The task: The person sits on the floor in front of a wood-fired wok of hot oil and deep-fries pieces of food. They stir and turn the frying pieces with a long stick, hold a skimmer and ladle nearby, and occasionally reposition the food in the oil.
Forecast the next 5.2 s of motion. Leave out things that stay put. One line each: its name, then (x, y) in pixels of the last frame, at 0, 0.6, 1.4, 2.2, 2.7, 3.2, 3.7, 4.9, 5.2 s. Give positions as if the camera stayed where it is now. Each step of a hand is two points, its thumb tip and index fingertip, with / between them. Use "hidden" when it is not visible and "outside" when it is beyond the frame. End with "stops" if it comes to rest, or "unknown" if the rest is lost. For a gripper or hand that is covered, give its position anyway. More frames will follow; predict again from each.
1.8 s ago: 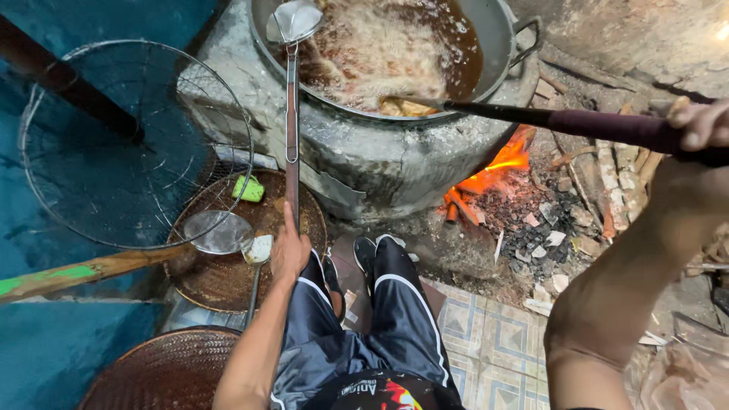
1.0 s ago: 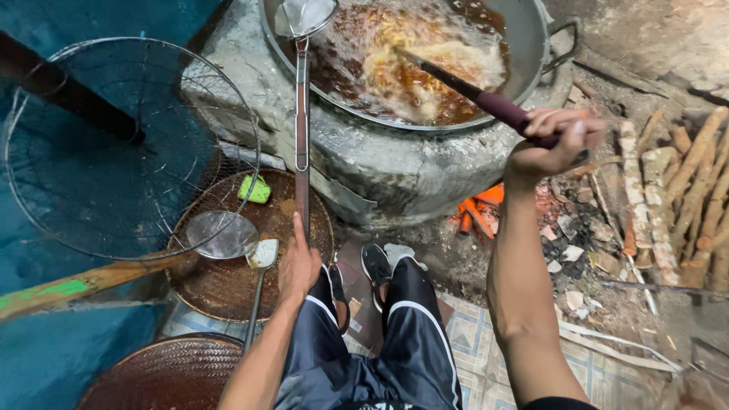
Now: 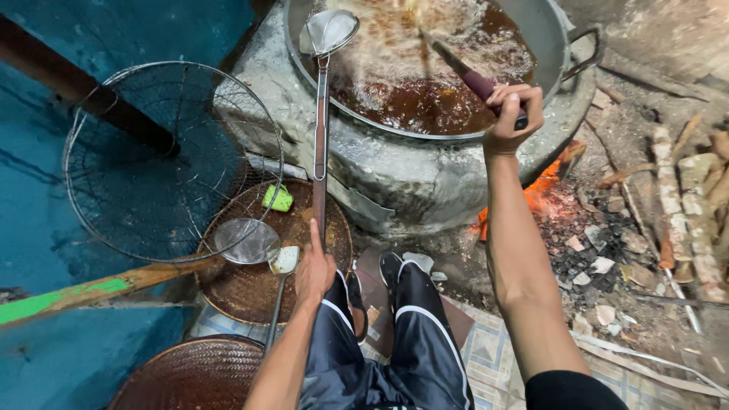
long spatula with maroon grip: (458, 66) (523, 102) (624, 109) (516, 115) (462, 78) (447, 63) (436, 91) (539, 220) (574, 197)
right hand: (516, 88)/(510, 96) (652, 95)/(639, 107) outside (655, 112)/(660, 122) (498, 105)/(499, 111) (462, 116)/(466, 115) (459, 163)/(467, 162) outside outside

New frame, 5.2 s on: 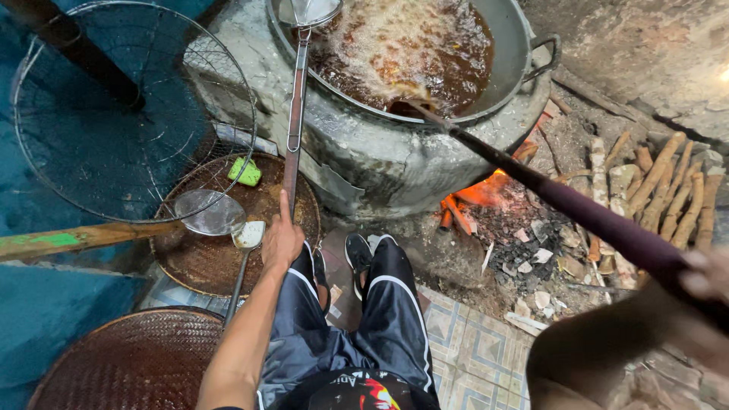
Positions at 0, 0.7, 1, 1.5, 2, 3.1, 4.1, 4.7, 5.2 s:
long spatula with maroon grip: (530, 179) (460, 90) (438, 67) (427, 57) (442, 80) (514, 165) (455, 104) (416, 62) (418, 54)
right hand: outside/(716, 287) (565, 139)/(546, 140) (509, 110)/(494, 116) (479, 109)/(465, 115) (519, 125)/(505, 132) (704, 262)/(661, 268) (572, 165)/(546, 163) (447, 108)/(444, 115) (444, 107)/(437, 111)

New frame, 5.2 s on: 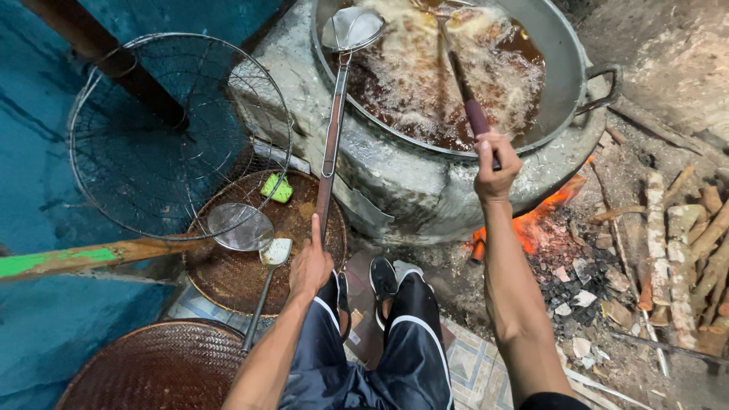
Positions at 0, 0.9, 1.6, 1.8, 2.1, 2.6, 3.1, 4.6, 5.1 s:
long spatula with maroon grip: (462, 87) (455, 168) (565, 204) (533, 182) (492, 137) (478, 97) (466, 119) (616, 232) (560, 206)
left hand: (326, 255)/(309, 213) (325, 250)/(310, 208) (326, 251)/(311, 210) (326, 251)/(311, 212) (326, 256)/(310, 215) (326, 257)/(310, 216) (327, 256)/(310, 214) (313, 239)/(300, 205) (299, 264)/(292, 228)
right hand: (487, 142)/(480, 146) (581, 292)/(556, 291) outside (689, 280)/(656, 273) (575, 207)/(563, 214) (544, 156)/(528, 162) (558, 195)/(543, 199) outside outside/(706, 315)

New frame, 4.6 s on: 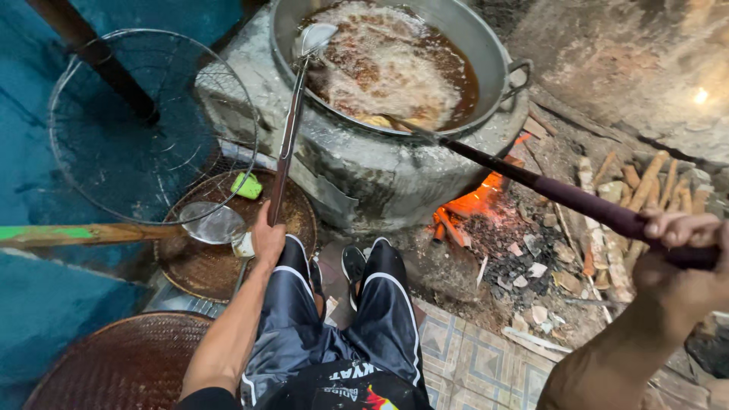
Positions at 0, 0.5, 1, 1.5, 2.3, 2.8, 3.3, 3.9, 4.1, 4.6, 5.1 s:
long spatula with maroon grip: (524, 178) (479, 160) (474, 161) (464, 157) (438, 122) (417, 99) (406, 90) (397, 120) (383, 134) (397, 146) (407, 105)
long-handled mesh skimmer: (290, 125) (282, 133) (285, 154) (207, 236) (231, 303) (237, 287) stops
left hand: (281, 221)/(267, 191) (269, 243)/(260, 210) (259, 258)/(253, 247) (192, 403)/(184, 391) outside/(189, 403) unknown
right hand: (728, 230)/(686, 250) (611, 208)/(586, 225) (597, 210)/(578, 220) (595, 228)/(564, 221) (529, 151)/(522, 163) (479, 149)/(470, 155) (462, 141)/(455, 146) (444, 167)/(435, 174) (400, 196)/(396, 200) (376, 240)/(380, 221) (377, 243)/(386, 243)

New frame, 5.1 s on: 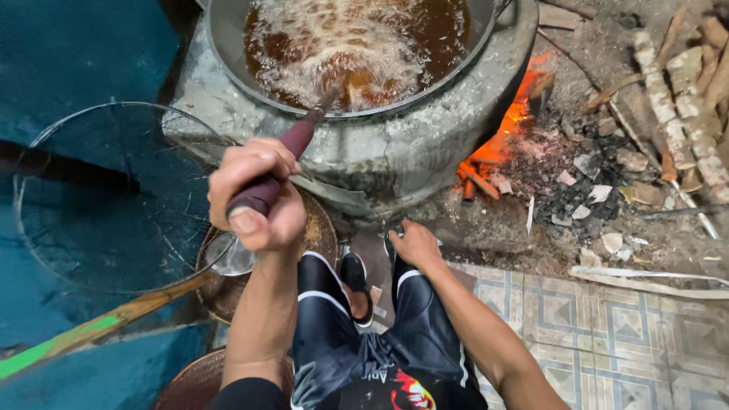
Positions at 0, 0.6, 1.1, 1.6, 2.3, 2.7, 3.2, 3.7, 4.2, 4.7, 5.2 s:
long spatula with maroon grip: (305, 125) (334, 59) (332, 35) (360, 51) (358, 145) (315, 139) (327, 86) (345, 49) (349, 43) (360, 85) (339, 152)
left hand: (241, 244)/(266, 163) (308, 117)/(324, 124) (306, 84)/(321, 96) (330, 105)/(341, 122) (252, 207)/(288, 218) (211, 220)/(247, 225) (265, 142)/(285, 149) (313, 107)/(326, 114) (332, 98)/(340, 111) (329, 165)/(339, 175) (261, 245)/(287, 255)
right hand: (390, 232)/(402, 227) (395, 233)/(403, 232) (400, 229)/(405, 231) (396, 220)/(402, 223) (401, 216)/(404, 218) (401, 220)/(405, 223) (392, 226)/(396, 229) (397, 228)/(401, 232) (397, 225)/(402, 229) (397, 219)/(401, 221) (394, 218)/(398, 219)

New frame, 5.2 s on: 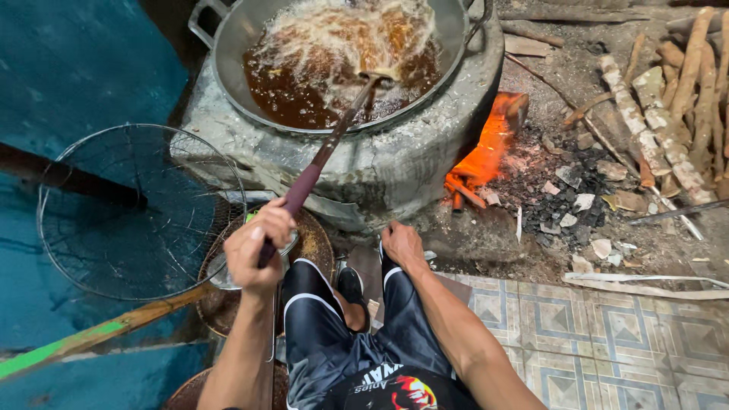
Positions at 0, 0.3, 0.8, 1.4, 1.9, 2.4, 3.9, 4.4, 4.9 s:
long spatula with maroon grip: (323, 153) (284, 173) (268, 142) (288, 94) (316, 86) (319, 105) (187, 141) hidden hidden
left hand: (257, 232)/(280, 244) (162, 265)/(215, 272) (227, 196)/(250, 209) (271, 141)/(287, 151) (269, 127)/(291, 135) (250, 145)/(273, 155) (33, 139)/(111, 167) unknown
right hand: (384, 226)/(388, 228) (387, 226)/(390, 228) (392, 227)/(395, 230) (388, 232)/(391, 235) (383, 236)/(386, 239) (378, 230)/(381, 233) (360, 238)/(364, 236) (369, 238)/(373, 239) (370, 244)/(373, 244)

